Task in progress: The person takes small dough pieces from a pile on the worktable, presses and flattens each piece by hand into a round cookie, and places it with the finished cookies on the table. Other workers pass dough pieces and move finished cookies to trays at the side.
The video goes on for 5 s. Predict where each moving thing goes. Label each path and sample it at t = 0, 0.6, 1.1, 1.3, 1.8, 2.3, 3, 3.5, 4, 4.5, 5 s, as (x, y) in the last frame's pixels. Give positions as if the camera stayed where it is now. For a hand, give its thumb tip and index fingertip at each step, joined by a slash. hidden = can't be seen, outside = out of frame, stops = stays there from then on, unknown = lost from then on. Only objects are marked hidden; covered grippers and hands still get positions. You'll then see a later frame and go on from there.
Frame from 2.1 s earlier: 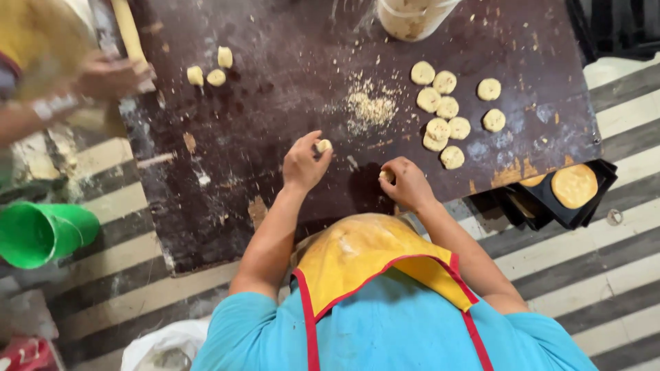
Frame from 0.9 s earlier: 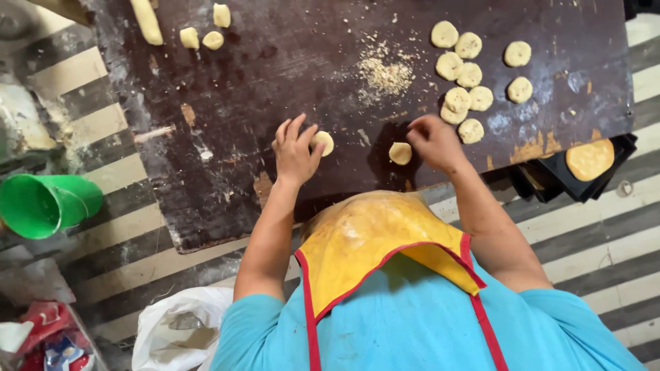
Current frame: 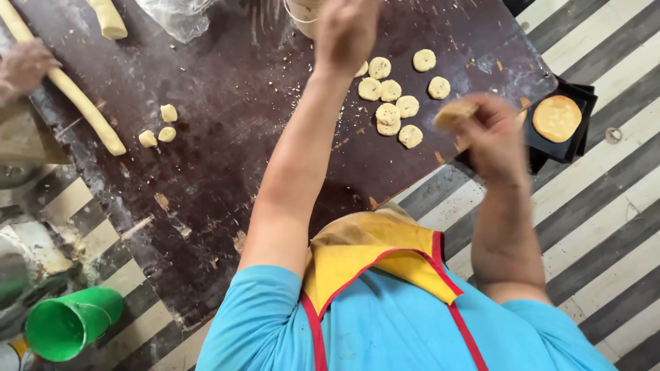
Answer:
pale dough piece: (308, 96) (359, 55) (359, 55) (359, 55) (359, 55) (359, 55) (359, 55) (359, 55) (359, 55) (359, 55) hidden
pale dough piece: (455, 113) (408, 44) (408, 44) (408, 44) (408, 44) hidden hidden hidden hidden hidden hidden
pale dough piece: (147, 138) (147, 138) (147, 138) (164, 150) (205, 178) (246, 207) (294, 117) (273, 201) (275, 198) (276, 196) (272, 184)
pale dough piece: (169, 112) (169, 112) (169, 112) (169, 112) (252, 145) (335, 178) (323, 126) (341, 185) (341, 182) (341, 180) (337, 175)
pale dough piece: (167, 134) (167, 134) (167, 134) (167, 134) (212, 185) (201, 183) stops
right hand: (453, 122)/(453, 107) (356, 149)/(352, 146) (273, 190)/(265, 188) (217, 160)/(202, 152) (231, 165)/(226, 163) (334, 190)/(324, 175) (319, 129)/(324, 121) (336, 195)/(337, 177) (319, 171)/(327, 141) (340, 168)/(340, 158) (339, 176)/(338, 164)

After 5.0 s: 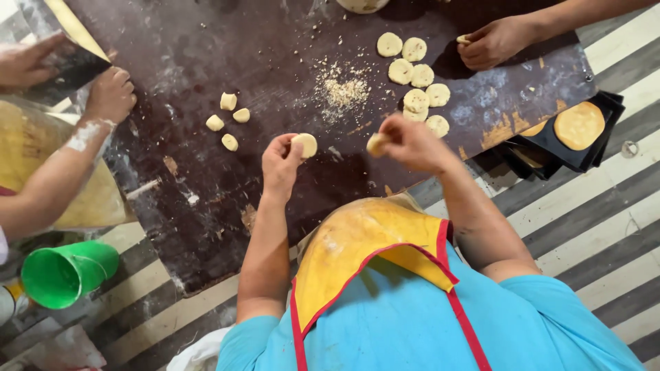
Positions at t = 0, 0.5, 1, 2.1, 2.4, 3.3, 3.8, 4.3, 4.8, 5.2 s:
pale dough piece: (304, 145) outside (463, 31) (463, 31) hidden hidden hidden hidden hidden hidden
pale dough piece: (377, 144) (483, 54) (483, 54) (483, 54) hidden hidden hidden hidden hidden hidden
pale dough piece: (230, 142) (230, 142) (230, 142) (268, 174) (343, 97) (325, 148) (316, 171) (317, 170) (386, 89) (444, 21)
pale dough piece: (241, 115) (241, 115) (241, 115) (343, 157) (392, 87) (384, 132) (380, 154) (380, 157) outside (504, 43)
left hand: (304, 145)/(302, 136) outside (425, 128)/(430, 115) (279, 174)/(265, 162) (347, 106)/(341, 89) (318, 143)/(292, 124) (319, 138)/(297, 118) (319, 167)/(314, 153) (466, 28)/(463, 29) (339, 171)/(340, 167)
right hand: (384, 147)/(383, 134) (462, 101)/(466, 94) (417, 185)/(413, 179) (342, 165)/(331, 153) (386, 93)/(385, 78) (357, 139)/(374, 104) (369, 124)/(379, 98) (384, 159)/(390, 149) (585, 29)/(570, 43) (387, 186)/(379, 181)

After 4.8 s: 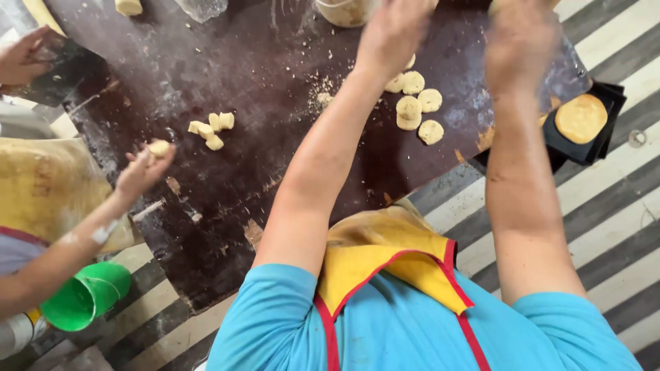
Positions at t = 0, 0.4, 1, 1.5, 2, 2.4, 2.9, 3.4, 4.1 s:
pale dough piece: (358, 98) (406, 35) (406, 35) hidden hidden hidden hidden hidden hidden
pale dough piece: (497, 6) (463, 50) (463, 50) hidden hidden hidden hidden hidden hidden
pale dough piece: hidden (221, 166) (217, 187) (267, 193) (303, 121) (299, 157) hidden hidden (286, 174)
pale dough piece: hidden hidden hidden (356, 158) (353, 107) (351, 134) (341, 179) (347, 182) (354, 186)
left hand: (415, 37)/(413, 38) (318, 176)/(318, 172) (222, 184)/(210, 175) (278, 195)/(260, 180) (308, 129)/(300, 113) (305, 160)/(296, 145) (286, 164)/(262, 150) (295, 155)/(265, 136) (287, 174)/(281, 161)
right hand: (513, 30)/(505, 43) (365, 189)/(358, 184) (222, 177)/(203, 171) (358, 166)/(352, 153) (354, 110)/(352, 101) (350, 138)/(352, 122) (328, 171)/(329, 143) (323, 154)/(331, 121) (355, 185)/(361, 176)

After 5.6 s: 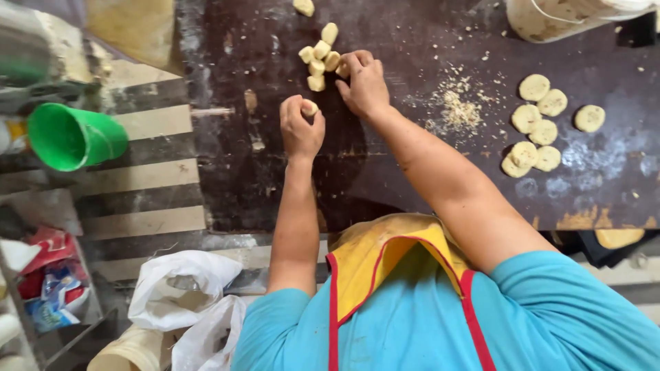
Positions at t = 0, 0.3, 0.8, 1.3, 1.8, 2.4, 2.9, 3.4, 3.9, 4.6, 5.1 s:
pale dough piece: (309, 107) (329, 119) (454, 114) (383, 164) (391, 161) (399, 158) hidden hidden hidden hidden hidden
pale dough piece: (343, 69) (403, 131) (472, 123) (437, 180) (440, 177) (442, 174) outside (603, 138) hidden hidden hidden
pale dough piece: hidden hidden hidden (362, 115) (362, 115) (362, 115) (362, 115) (340, 139) (321, 159) (404, 124) (442, 110)
pale dough piece: hidden hidden hidden hidden hidden hidden hidden hidden (302, 56) (466, 130) (457, 112)
left hand: (316, 111)/(307, 105) (334, 125)/(324, 111) (441, 117)/(453, 103) (382, 166)/(383, 146) (411, 136)/(401, 98) (387, 150)/(383, 138) (604, 75)/(631, 66) (383, 128)/(388, 117) (326, 162)/(319, 149) (407, 133)/(411, 115) (439, 116)/(453, 105)
right hand: (339, 86)/(343, 61) (397, 132)/(404, 117) (466, 123)/(475, 113) (421, 182)/(440, 147) (426, 145)/(459, 123) (438, 174)/(448, 161) outside (444, 188)/(441, 181) (303, 71)/(295, 48) (460, 132)/(471, 121) (456, 121)/(469, 103)

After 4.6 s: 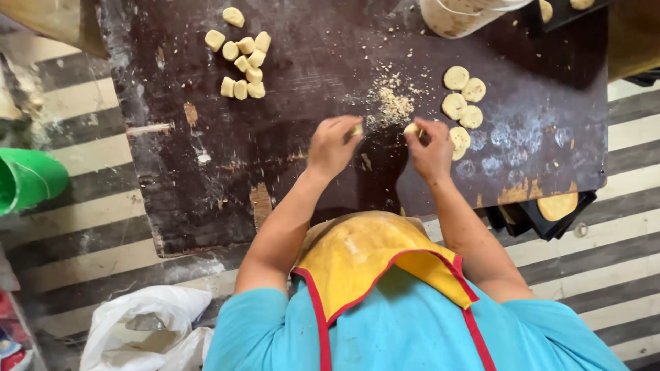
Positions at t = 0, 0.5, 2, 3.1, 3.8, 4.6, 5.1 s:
pale dough piece: (356, 129) (391, 114) (479, 88) stops
pale dough piece: (412, 130) (403, 114) (397, 167) (547, 112) (530, 111) stops
pale dough piece: hidden hidden hidden (306, 62) (306, 62) (373, 86) (407, 99)
pale dough piece: hidden hidden hidden (309, 73) (309, 73) (309, 73) (419, 123)
left hand: (360, 137)/(360, 120) (387, 119)/(397, 107) (319, 143)/(314, 128) (580, 54)/(593, 38) (316, 99)/(309, 81) (303, 91)/(296, 68) (402, 104)/(406, 90)
right hand: (407, 131)/(415, 121) (402, 122)/(410, 105) (420, 137)/(415, 131) (522, 148)/(531, 135) (385, 177)/(380, 169) (336, 120)/(339, 114) (414, 125)/(421, 118)

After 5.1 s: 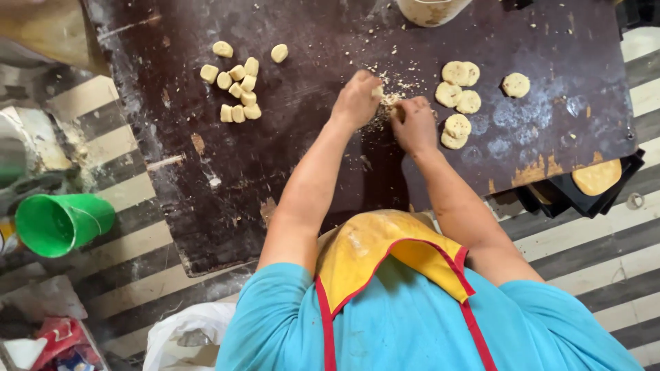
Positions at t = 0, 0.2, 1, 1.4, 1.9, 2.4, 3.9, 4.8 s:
pale dough piece: (376, 92) (356, 114) (334, 152) (325, 168) (338, 169) hidden outside outside
pale dough piece: (396, 111) (399, 140) (398, 157) (397, 164) (389, 170) hidden (480, 50) (480, 50)
pale dough piece: hidden hidden (295, 123) (295, 123) (295, 123) (295, 123) (282, 119) (311, 126)
pale dough piece: hidden hidden (259, 43) (259, 43) (259, 43) (259, 43) (292, 49) (368, 99)
left hand: (376, 96)/(378, 82) (358, 119)/(357, 105) (337, 147)/(314, 120) (329, 141)/(314, 118) (336, 168)/(332, 153) (488, 10)/(487, 13) (294, 123)/(280, 110) (320, 130)/(314, 109)
right hand: (394, 114)/(399, 106) (393, 142)/(403, 125) (377, 143)/(398, 115) (402, 125)/(409, 113) (392, 169)/(397, 160) unknown

